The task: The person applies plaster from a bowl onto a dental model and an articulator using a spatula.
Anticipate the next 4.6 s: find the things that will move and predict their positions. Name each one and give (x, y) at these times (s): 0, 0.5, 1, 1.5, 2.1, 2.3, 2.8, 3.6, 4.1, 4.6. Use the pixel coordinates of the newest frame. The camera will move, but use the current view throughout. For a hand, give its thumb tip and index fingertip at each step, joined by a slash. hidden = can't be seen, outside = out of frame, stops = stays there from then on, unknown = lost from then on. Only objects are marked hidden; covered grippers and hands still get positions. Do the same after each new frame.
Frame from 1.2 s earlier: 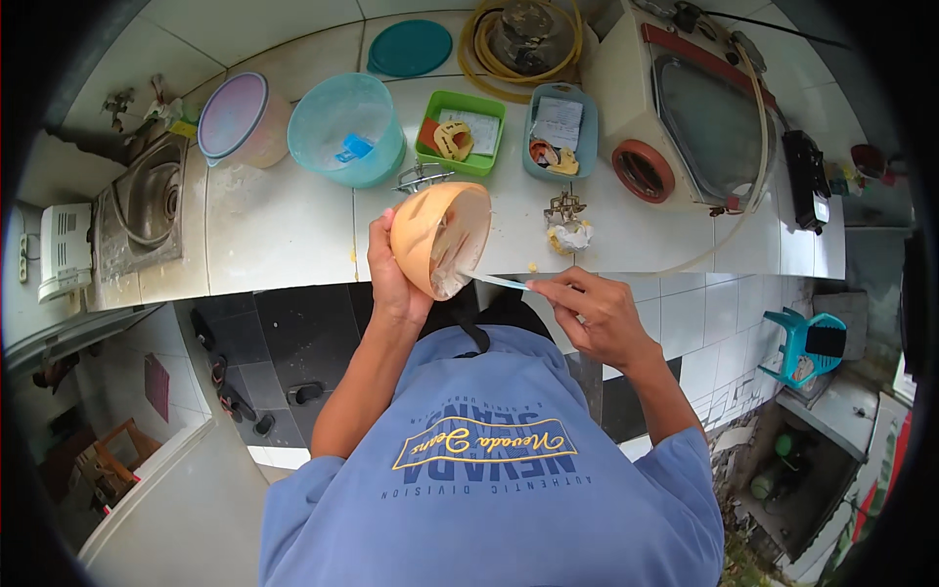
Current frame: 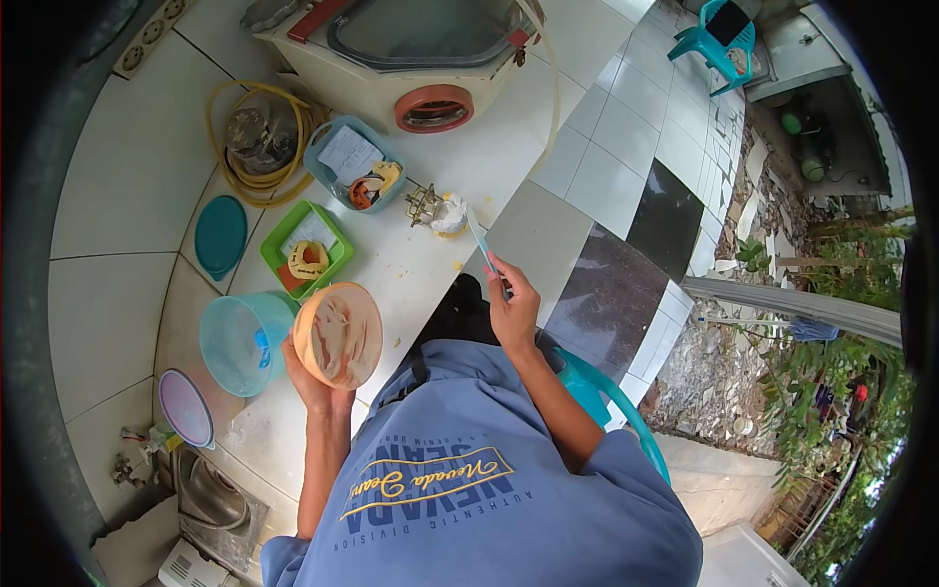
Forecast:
orange plaster mixing bowl: (337, 336) (380, 286) (322, 281) (327, 303) (354, 284) (346, 282) (347, 311) (339, 269) (363, 293) (350, 314)
light blue spatula: (486, 249) (440, 303) (471, 256) (476, 233) (391, 311) (479, 257) (479, 198) (470, 288) (450, 263) (493, 205)
left hand: (290, 332)/(314, 306) (338, 284)/(364, 261) (288, 280)/(312, 254) (289, 302)/(313, 276) (315, 285)/(338, 260) (308, 283)/(330, 257) (309, 313)/(329, 287) (298, 280)/(320, 244) (305, 297)/(330, 262) (300, 326)/(318, 294)
right hand: (492, 273)/(491, 255) (471, 329)/(463, 304) (470, 274)/(474, 255) (479, 248)/(478, 226) (441, 332)/(415, 311) (509, 278)/(490, 260) (504, 207)/(492, 198) (485, 301)/(478, 282) (495, 278)/(478, 262) (512, 210)/(505, 204)

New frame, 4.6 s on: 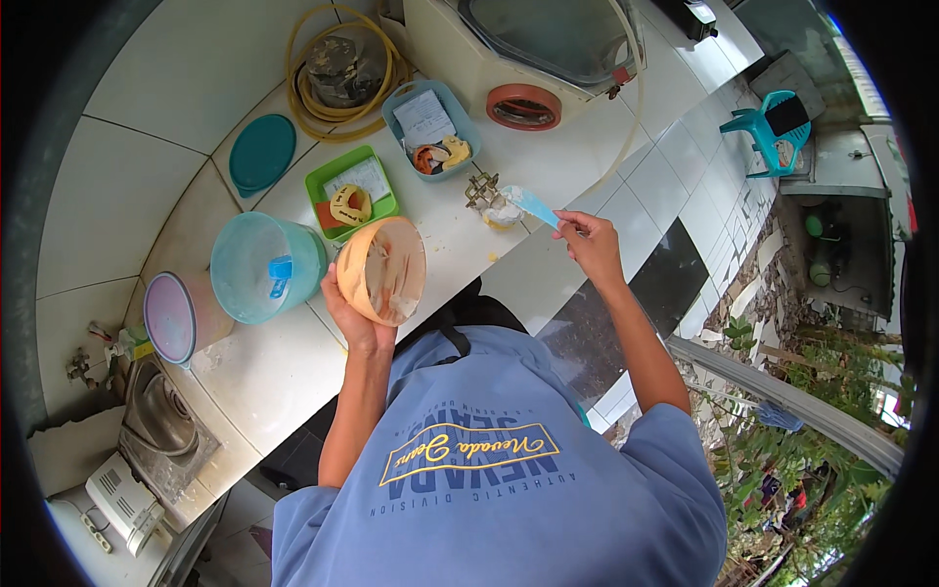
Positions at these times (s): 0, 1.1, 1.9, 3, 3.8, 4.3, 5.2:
orange plaster mixing bowl: (383, 270) (392, 262) (391, 261) (392, 247) hidden hidden (363, 274)
light blue spatula: (544, 213) (562, 219) (553, 243) (404, 284) hidden hidden (410, 303)
left hand: (329, 266)/(357, 240) (347, 259)/(375, 233) (351, 255)/(379, 231) (347, 243)/(387, 219) unknown
right hand: (562, 223)/(554, 215) (579, 229)/(572, 221) (563, 268)/(564, 246) (443, 315)/(434, 290) (536, 226)/(542, 196) (525, 217)/(519, 192) (506, 211)/(507, 188)

